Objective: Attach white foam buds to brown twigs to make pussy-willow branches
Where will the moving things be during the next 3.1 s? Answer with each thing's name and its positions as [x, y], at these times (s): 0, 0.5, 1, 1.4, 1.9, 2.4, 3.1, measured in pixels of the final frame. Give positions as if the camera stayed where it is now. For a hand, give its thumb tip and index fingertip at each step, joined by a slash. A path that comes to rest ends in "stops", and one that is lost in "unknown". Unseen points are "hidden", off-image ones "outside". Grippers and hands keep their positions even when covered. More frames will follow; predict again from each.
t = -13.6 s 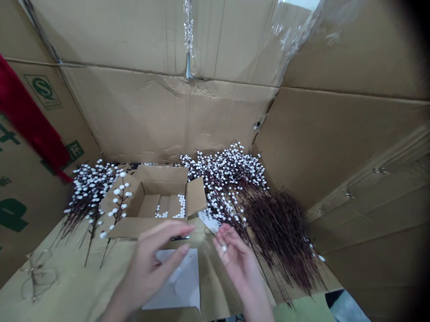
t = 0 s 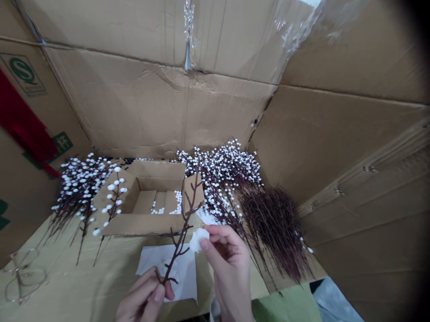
small white tissue piece: [198, 239] [198, 232] [171, 266] [169, 266] stops
right hand: [198, 237]/[203, 231] [200, 227]/[201, 222] [181, 267]/[175, 272] [175, 262]/[167, 268] [174, 264]/[164, 269] [173, 260]/[167, 265] [171, 264]/[164, 268]

